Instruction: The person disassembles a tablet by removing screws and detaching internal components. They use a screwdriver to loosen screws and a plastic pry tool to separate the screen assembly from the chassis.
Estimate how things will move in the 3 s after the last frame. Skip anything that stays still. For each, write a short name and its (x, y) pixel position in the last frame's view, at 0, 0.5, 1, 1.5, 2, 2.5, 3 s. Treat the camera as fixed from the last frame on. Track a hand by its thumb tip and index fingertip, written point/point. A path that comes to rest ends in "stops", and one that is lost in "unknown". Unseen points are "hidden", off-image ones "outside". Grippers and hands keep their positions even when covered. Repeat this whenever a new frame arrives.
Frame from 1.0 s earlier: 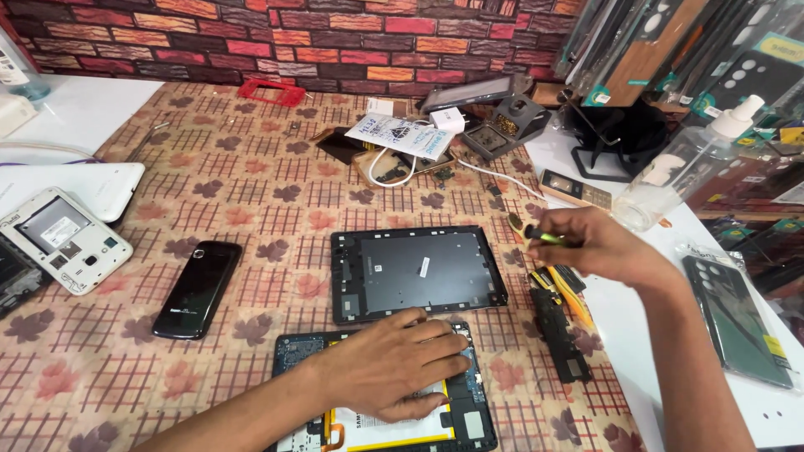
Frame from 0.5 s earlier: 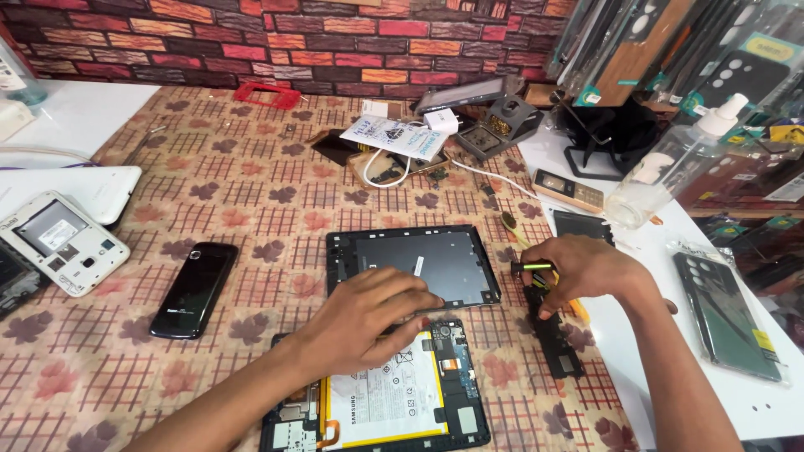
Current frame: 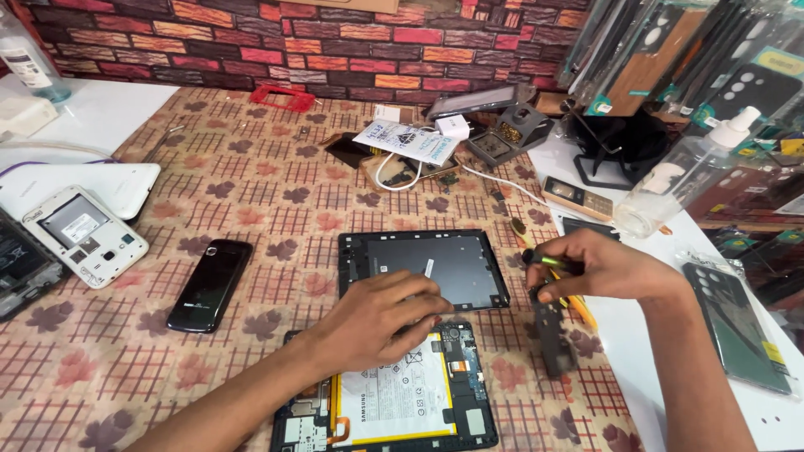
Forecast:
black and green screwdriver: (553, 261) (474, 293) (462, 307) (459, 307) (458, 316) (456, 326) (456, 335)
long black plastic speaker cover: (550, 330) (471, 384) stops
left hand: (434, 323)/(441, 310) (438, 349)/(441, 342) (442, 414)/(458, 393) (441, 405)/(459, 388) (444, 417)/(459, 395) (442, 447)/(469, 414) outside/(496, 428)
right hand: (540, 304)/(531, 288) (468, 331)/(460, 323) (460, 338)/(455, 329) (460, 333)/(453, 319) (462, 347)/(454, 329) (466, 353)/(457, 331) (478, 379)/(450, 332)

